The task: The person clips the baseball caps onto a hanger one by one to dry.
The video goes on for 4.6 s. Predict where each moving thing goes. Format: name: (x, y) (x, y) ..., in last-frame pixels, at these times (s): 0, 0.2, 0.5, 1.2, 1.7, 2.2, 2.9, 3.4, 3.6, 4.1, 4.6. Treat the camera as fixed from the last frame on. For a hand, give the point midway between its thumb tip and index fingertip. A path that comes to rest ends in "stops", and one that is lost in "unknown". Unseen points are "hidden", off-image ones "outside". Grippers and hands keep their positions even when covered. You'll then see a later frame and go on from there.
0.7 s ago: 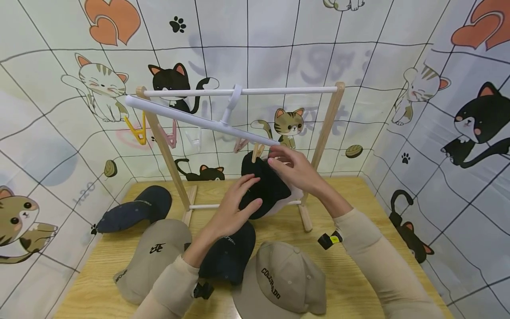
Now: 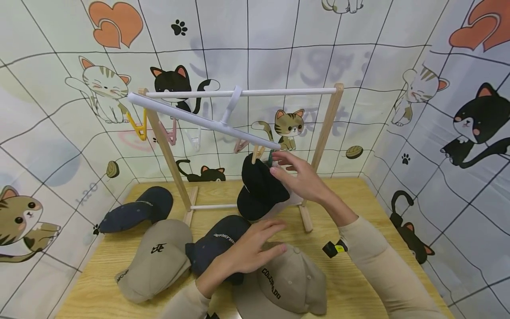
beige Colorado cap: (285, 282) (285, 282) (285, 284) (282, 287) (280, 288) (280, 290) (288, 288) (287, 282) (285, 281) (282, 277) (280, 271)
left hand: (292, 236) (300, 245) (304, 254) (301, 256) (296, 263) (291, 267) (285, 265) (281, 261) (280, 259) (279, 257) (278, 251)
right hand: (276, 162) (275, 162) (272, 163) (257, 162) (249, 159) (246, 154) (243, 147) stops

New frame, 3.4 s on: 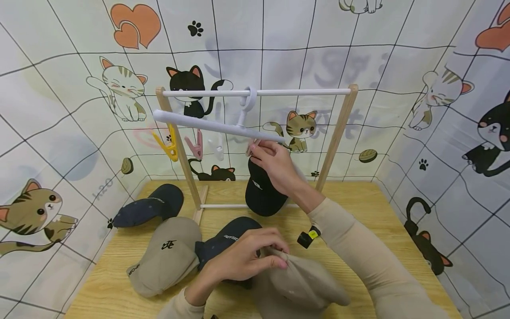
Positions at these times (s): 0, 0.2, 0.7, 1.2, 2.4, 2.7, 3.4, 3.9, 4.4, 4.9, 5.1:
beige Colorado cap: (296, 286) (295, 284) (292, 281) (290, 275) (282, 240) (277, 227) (270, 210) (268, 206) stops
white hanger with colored clips: (240, 130) (241, 130) (241, 132) (243, 133) (246, 135) stops
left hand: (291, 264) (290, 262) (289, 260) (288, 253) (276, 211) (270, 199) (257, 182) (255, 176) (249, 162) (254, 168) (253, 167)
right hand: (256, 144) (256, 144) (255, 146) (255, 148) (261, 151) stops

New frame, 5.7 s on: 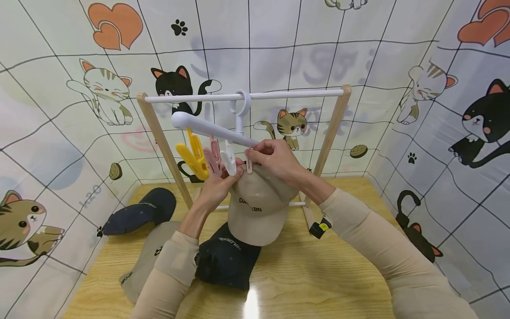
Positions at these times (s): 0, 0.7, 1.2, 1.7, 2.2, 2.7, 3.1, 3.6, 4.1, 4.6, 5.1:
beige Colorado cap: (259, 204) (255, 197) (252, 189) (254, 187) (254, 198) stops
left hand: (246, 166) (250, 161) (236, 174) (225, 198) (215, 221) (210, 249) (216, 265) (222, 277) (215, 268) (210, 264) (210, 252)
right hand: (251, 155) (255, 151) (256, 146) (257, 144) (263, 144) (263, 147) (253, 151) (238, 150) (222, 151) stops

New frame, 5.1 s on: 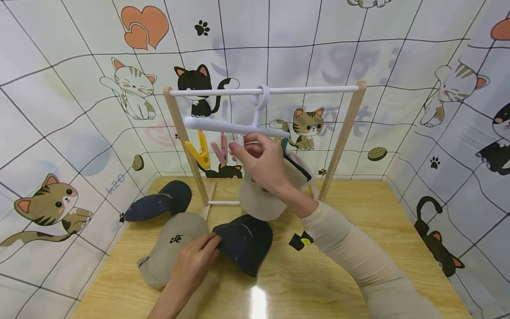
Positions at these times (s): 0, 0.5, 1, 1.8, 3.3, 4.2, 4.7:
navy Colorado cap: (244, 244) (249, 241) (244, 248) (243, 247) (252, 239) (253, 222) (253, 214)
left hand: (223, 244) (230, 229) (233, 219) (239, 220) (249, 214) (248, 196) (245, 186)

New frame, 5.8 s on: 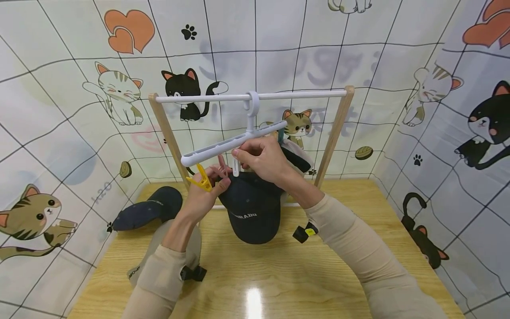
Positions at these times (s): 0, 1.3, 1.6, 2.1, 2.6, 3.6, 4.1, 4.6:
navy Colorado cap: (252, 207) (247, 201) (247, 198) (248, 194) (248, 195) (241, 200) stops
left hand: (232, 180) (232, 169) (231, 168) (229, 163) (227, 169) (201, 204) (185, 229) (186, 257)
right hand: (238, 155) (236, 159) (235, 160) (236, 158) (236, 154) (245, 155) (234, 162) (220, 161)

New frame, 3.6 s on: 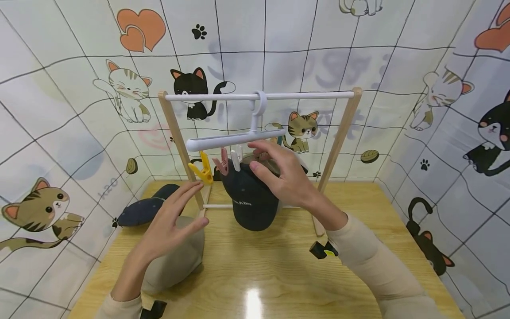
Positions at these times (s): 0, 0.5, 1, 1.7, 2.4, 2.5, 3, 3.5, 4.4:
beige cap with black emblem: (174, 257) (174, 257) (174, 257) (178, 248) (181, 242) (181, 240) (179, 239) (174, 241) (171, 240)
left hand: (207, 202) (191, 227) (190, 254) (185, 265) (168, 255) (164, 254) (157, 248) (149, 249) (139, 238)
right hand: (253, 155) (242, 161) (228, 160) (214, 158) (213, 158) (214, 158) (217, 157) stops

